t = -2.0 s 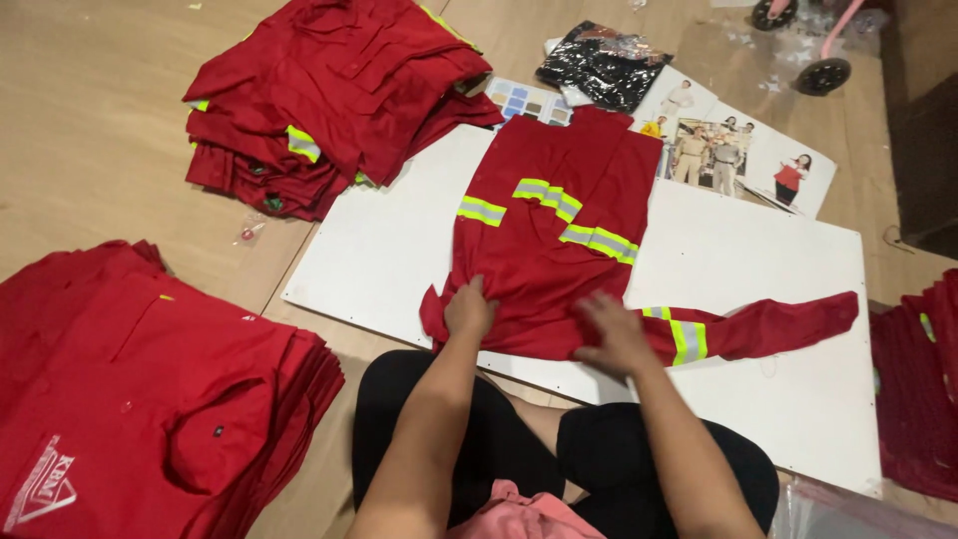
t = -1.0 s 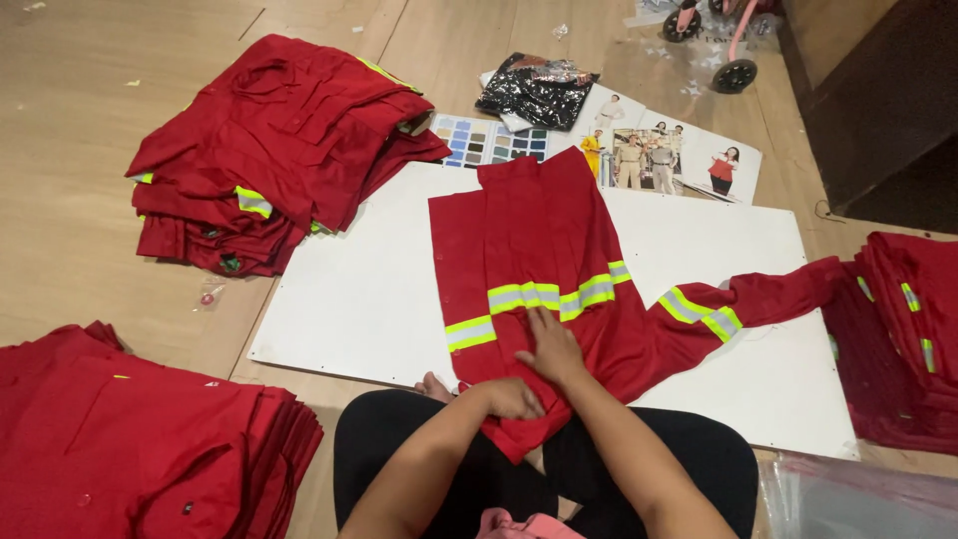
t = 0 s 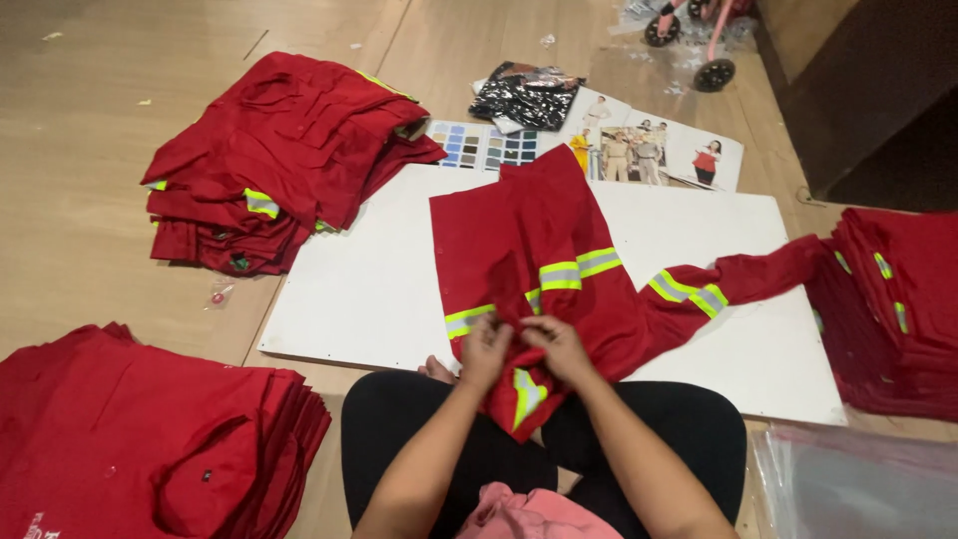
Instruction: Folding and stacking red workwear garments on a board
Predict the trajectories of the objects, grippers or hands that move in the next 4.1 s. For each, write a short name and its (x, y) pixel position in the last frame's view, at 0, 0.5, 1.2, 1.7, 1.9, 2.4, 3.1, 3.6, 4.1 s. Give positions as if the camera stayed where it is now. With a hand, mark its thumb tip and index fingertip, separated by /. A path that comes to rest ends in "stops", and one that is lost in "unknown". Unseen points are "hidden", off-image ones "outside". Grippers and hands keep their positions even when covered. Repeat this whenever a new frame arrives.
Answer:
red work jacket with reflective stripes: (542, 287) (542, 287) (543, 279) (538, 274) (537, 277) (539, 270) (538, 263) (538, 268) (549, 277)
left hand: (513, 331)/(500, 316) (516, 326)/(524, 323) (532, 296)/(533, 284) (501, 273)/(503, 270) (491, 269)/(491, 266) (520, 282)/(522, 266) (533, 274)/(532, 270) (525, 280)/(523, 275) (553, 321)/(538, 269)
right hand: (523, 335)/(521, 323) (528, 328)/(537, 305) (537, 308)/(542, 290) (567, 279)/(567, 282) (578, 267)/(578, 263) (574, 274)/(575, 273) (558, 274)/(567, 261) (553, 277)/(557, 274) (640, 239)/(652, 238)

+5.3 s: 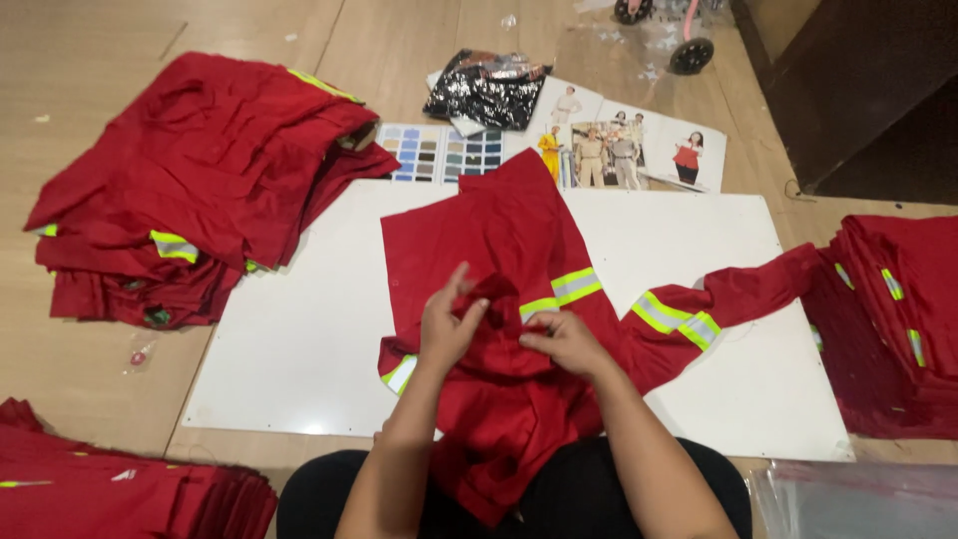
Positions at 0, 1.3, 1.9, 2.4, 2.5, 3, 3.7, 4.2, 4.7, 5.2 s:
red work jacket with reflective stripes: (509, 322) (500, 308) (501, 307) (501, 306) (501, 306) (501, 306) (501, 308) (500, 306) (501, 304) (504, 315)
left hand: (483, 306)/(467, 268) (483, 331)/(482, 321) (504, 341)/(495, 339) (498, 333)/(496, 329) (499, 335)/(497, 330) (503, 335)/(498, 329) (498, 338)/(499, 333) (499, 335)/(499, 332) (498, 337)/(496, 334) (498, 357)/(496, 355)
right hand: (520, 343)/(520, 336) (516, 341)/(515, 331) (509, 334)/(509, 335) (505, 332)/(507, 334) (506, 333)/(508, 335) (503, 332)/(504, 335) (510, 337)/(501, 334) (513, 338)/(507, 330) (511, 340)/(509, 343) (504, 349)/(514, 361)

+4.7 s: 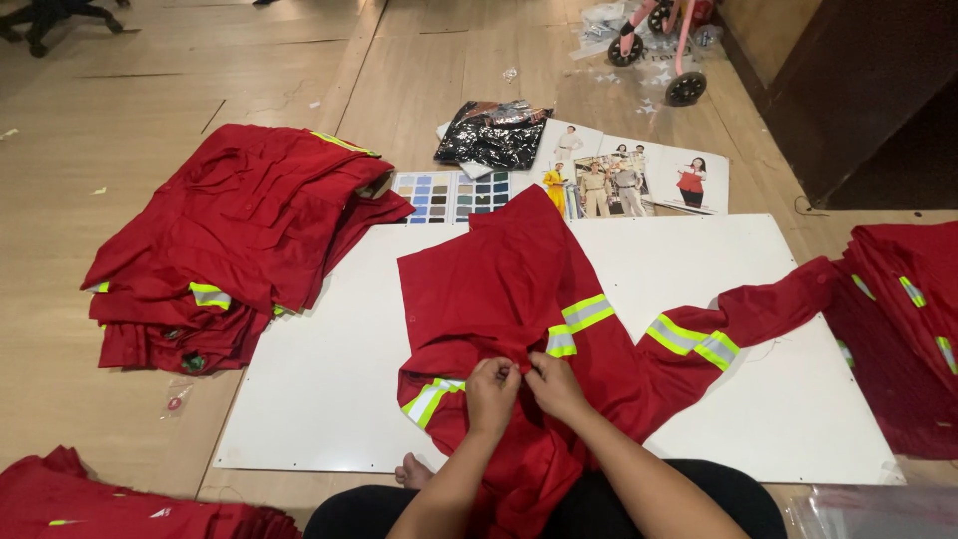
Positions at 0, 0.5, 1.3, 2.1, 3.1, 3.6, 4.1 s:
red work jacket with reflective stripes: (516, 337) (520, 347) (529, 363) (531, 364) (532, 368) (532, 368) (523, 363)
left hand: (514, 368)/(513, 366) (516, 389)/(514, 388) (524, 443)/(521, 446) (522, 454)/(519, 466) (526, 448)/(525, 431) (528, 435)/(523, 435) (526, 464)/(511, 426)
right hand: (529, 372)/(527, 375) (522, 381)/(532, 393) (525, 438)/(539, 441) (525, 447)/(537, 448) (535, 446)/(547, 446) (535, 439)/(550, 446) (574, 371)/(582, 372)

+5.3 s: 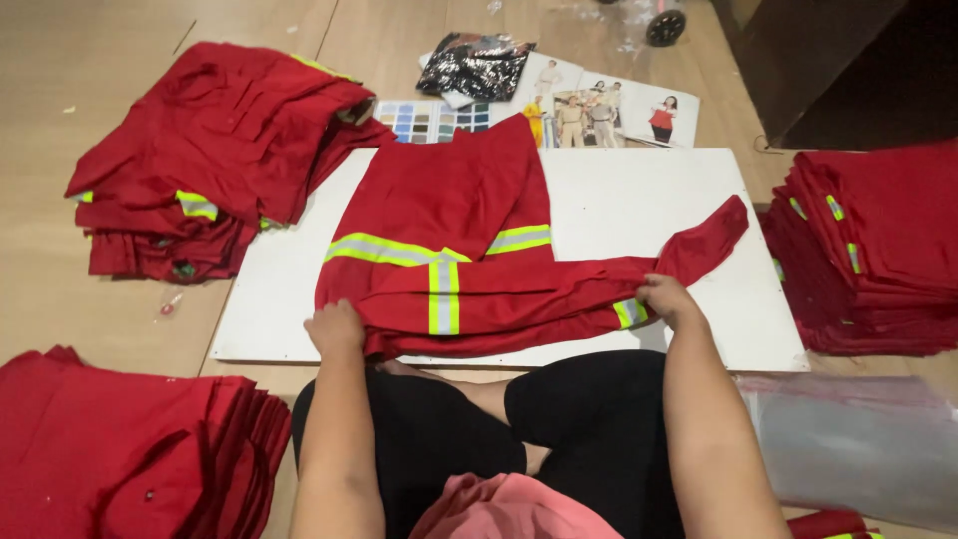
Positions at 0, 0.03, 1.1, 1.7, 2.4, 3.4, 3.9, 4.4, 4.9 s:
red work jacket with reflective stripes: (472, 255) (469, 257) (472, 259) (453, 256) (478, 258) (495, 255) (500, 258) (504, 257) (513, 258)
left hand: (344, 311)/(346, 314) (345, 308)/(345, 310) (341, 288)/(341, 293) (297, 304)/(291, 314) (376, 298)/(375, 295) (394, 280)/(407, 288) (478, 322)/(470, 314) (441, 313)/(429, 292) (489, 365)/(492, 351)
right hand: (621, 292)/(628, 279) (620, 288)/(629, 278) (629, 272)/(657, 247) (558, 327)/(550, 310) (608, 286)/(603, 293) (504, 303)/(499, 289) (498, 299)/(492, 297) (567, 255)/(575, 254) (637, 257)/(651, 246)

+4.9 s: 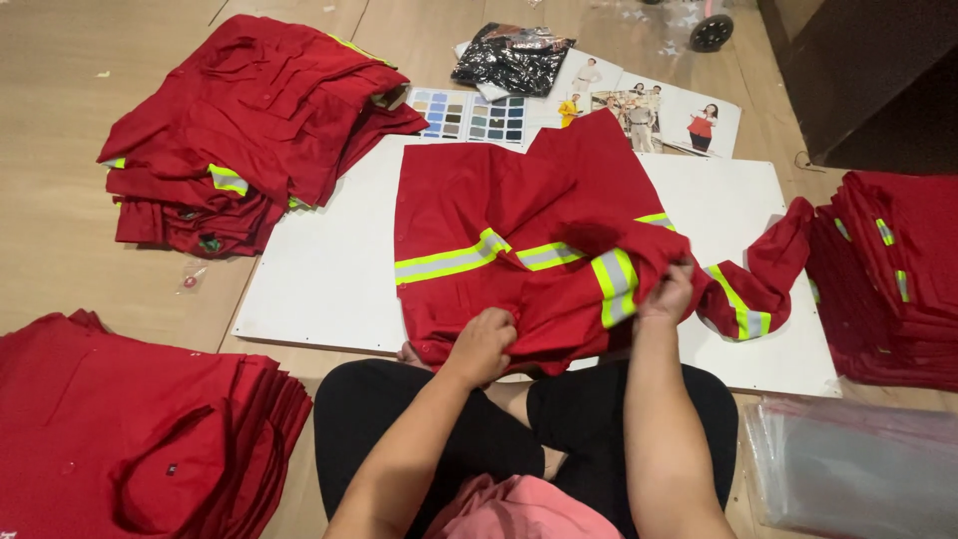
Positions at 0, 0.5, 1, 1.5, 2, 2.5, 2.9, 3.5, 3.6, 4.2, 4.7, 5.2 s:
red work jacket with reflective stripes: (539, 252) (536, 256) (531, 256) (532, 256) (535, 256) (532, 257) (531, 256) (532, 255) (532, 254) (509, 245) (511, 249) (519, 250)
left hand: (507, 357)/(511, 344) (535, 368)/(524, 305) (486, 301)/(479, 305) (480, 288)/(488, 290) (474, 288)/(471, 293) (501, 335)/(493, 321) (467, 295)/(457, 291) (442, 294)/(398, 290) (460, 295)/(422, 299) (384, 277)/(353, 280) (461, 312)/(464, 310) (519, 378)/(516, 375)
right hand: (667, 260)/(683, 250) (576, 285)/(576, 265) (592, 266)/(584, 273) (586, 265)/(611, 248) (580, 271)/(587, 284) (629, 258)/(645, 254) (594, 267)/(605, 277) (677, 276)/(701, 265) (624, 269)/(642, 243) (569, 286)/(576, 274) (580, 262)/(588, 252) (674, 279)/(689, 274)

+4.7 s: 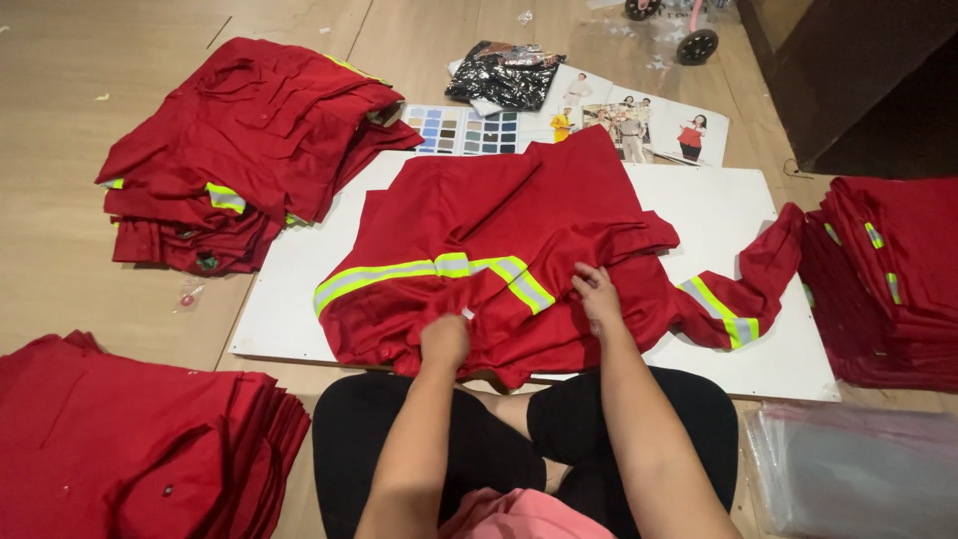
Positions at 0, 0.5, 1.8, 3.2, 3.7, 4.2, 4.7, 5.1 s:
red work jacket with reflective stripes: (506, 262) (514, 263) (521, 275) (508, 259) stops
left hand: (457, 325)/(461, 324) (517, 391)/(513, 388) (464, 314)/(466, 308) (395, 277)/(396, 279) (405, 276)/(409, 271) (413, 272)/(399, 271) (413, 278)/(404, 264) (411, 285)/(407, 281)
right hand: (575, 274)/(583, 264) (668, 290)/(683, 284) (559, 306)/(547, 303) (613, 307)/(608, 306) (635, 250)/(651, 251) (720, 231)/(714, 244) (663, 282)/(668, 275) (669, 266)/(677, 274)

